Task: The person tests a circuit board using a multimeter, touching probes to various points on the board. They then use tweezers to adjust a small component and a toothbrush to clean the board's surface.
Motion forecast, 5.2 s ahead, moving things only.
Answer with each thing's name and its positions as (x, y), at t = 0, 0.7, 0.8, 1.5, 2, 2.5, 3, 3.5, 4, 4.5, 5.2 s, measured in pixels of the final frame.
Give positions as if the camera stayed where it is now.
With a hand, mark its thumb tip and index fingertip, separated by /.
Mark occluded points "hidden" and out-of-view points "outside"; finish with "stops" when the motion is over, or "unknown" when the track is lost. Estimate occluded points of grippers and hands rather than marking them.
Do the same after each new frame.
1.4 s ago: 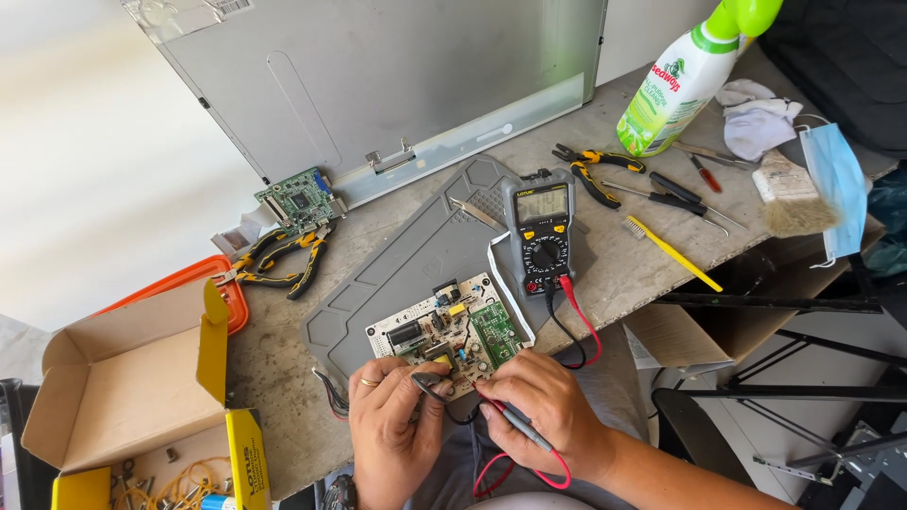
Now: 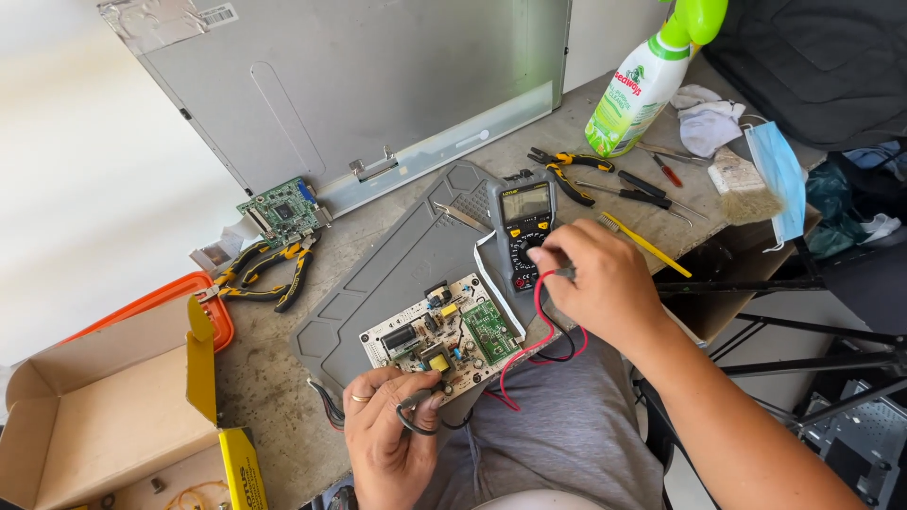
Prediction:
red multimeter probe with gray grip: (563, 272) (543, 268) (545, 270) (543, 270) (576, 327) (529, 413) (520, 413) stops
black multimeter probe with gray grip: (415, 399) (421, 396) (421, 398) (418, 398) (413, 394) (422, 395) (434, 389) (428, 387) stops
right hand: (540, 251)/(551, 256) (541, 263)/(546, 266) (538, 252)/(554, 265) (532, 248)/(550, 261) (627, 319)/(549, 321) (501, 403)/(493, 392) (486, 402)/(482, 392) stops

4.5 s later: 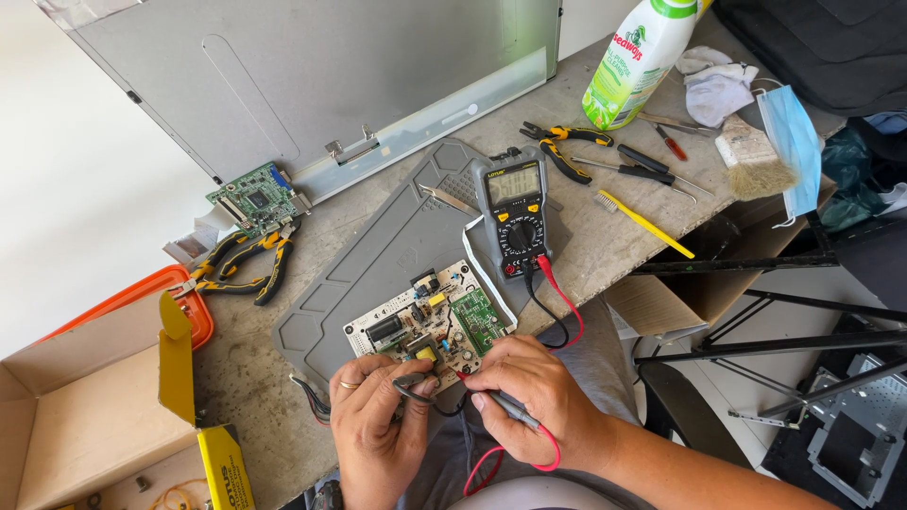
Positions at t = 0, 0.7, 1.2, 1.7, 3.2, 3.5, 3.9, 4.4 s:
black multimeter probe with gray grip: (411, 381) (411, 379) (408, 380) (408, 379) (414, 495) (400, 484) stops
left hand: (426, 377)/(427, 369) (428, 377)/(427, 367) (426, 375)/(428, 366) (424, 375)/(427, 368) (428, 468)/(420, 453) (416, 461)/(411, 445) stops

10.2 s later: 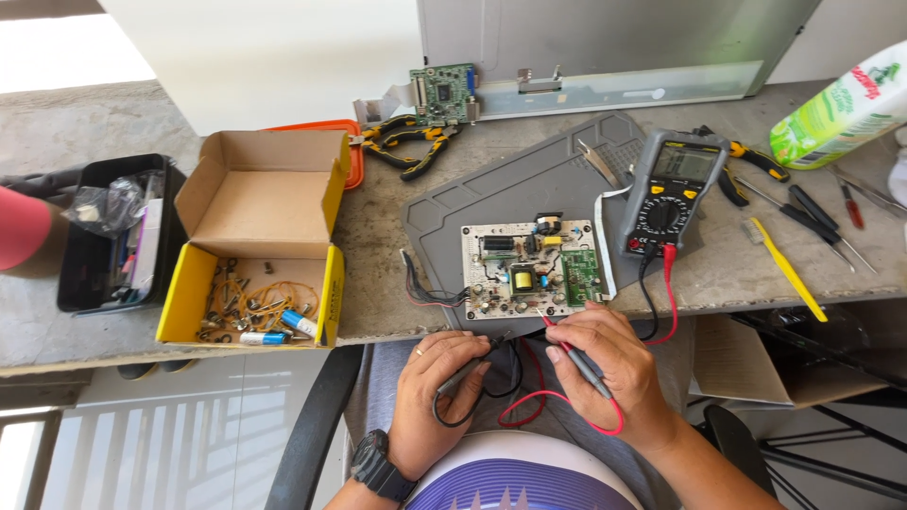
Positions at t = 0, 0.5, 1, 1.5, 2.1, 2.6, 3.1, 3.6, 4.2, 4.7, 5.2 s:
red multimeter probe with gray grip: (584, 366) (585, 363) (589, 361) (584, 356) (582, 357) (585, 347) (589, 345) (587, 350) (540, 361) (528, 357) (532, 357)
black multimeter probe with gray grip: (462, 373) (457, 367) (428, 344) (427, 339) (425, 346) (433, 340) (432, 340) stops
left hand: (484, 362)/(489, 349) (477, 361)/(484, 350) (451, 334)/(452, 323) (448, 327)/(449, 317) (449, 334)/(450, 323) (443, 330)/(444, 333) (446, 326)/(448, 327) (451, 323)/(452, 321) (451, 335)/(452, 325) stops
right hand: (553, 347)/(550, 337) (558, 345)/(552, 331) (560, 341)/(556, 328) (558, 337)/(553, 326) (554, 338)/(553, 328) (559, 323)/(555, 317) (561, 321)/(555, 314) (558, 330)/(555, 322) (513, 343)/(509, 329) (504, 334)/(500, 324) (506, 328)/(504, 323)

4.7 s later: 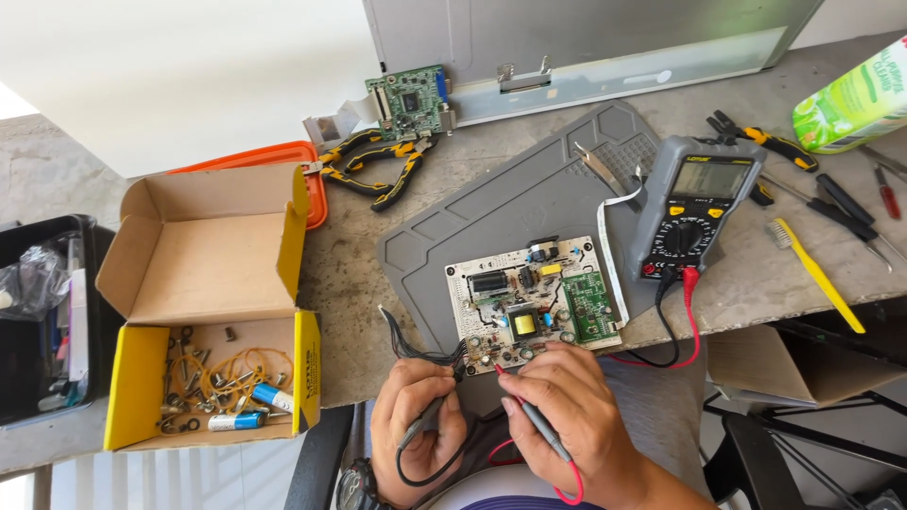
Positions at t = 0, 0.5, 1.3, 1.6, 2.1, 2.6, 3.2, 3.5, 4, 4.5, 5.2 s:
black multimeter probe with gray grip: (428, 414) (424, 411) (431, 414) (425, 417) (422, 399) (458, 365) (496, 350) (495, 371) (494, 368) (493, 366) (483, 363)
left hand: (452, 398)/(450, 385) (450, 388)/(448, 385) (456, 398)/(454, 385) (454, 394)/(452, 386) (447, 385)/(448, 378) (480, 365)/(477, 362) (495, 366)/(495, 356) (472, 374)/(502, 362) (475, 372)/(500, 359) (478, 373)/(499, 359) (461, 371)/(492, 359)
right hand: (510, 394)/(504, 384) (511, 390)/(508, 383) (521, 396)/(516, 384) (523, 395)/(517, 385) (521, 395)/(516, 386) (523, 397)/(518, 387) (528, 400)/(522, 392) stops

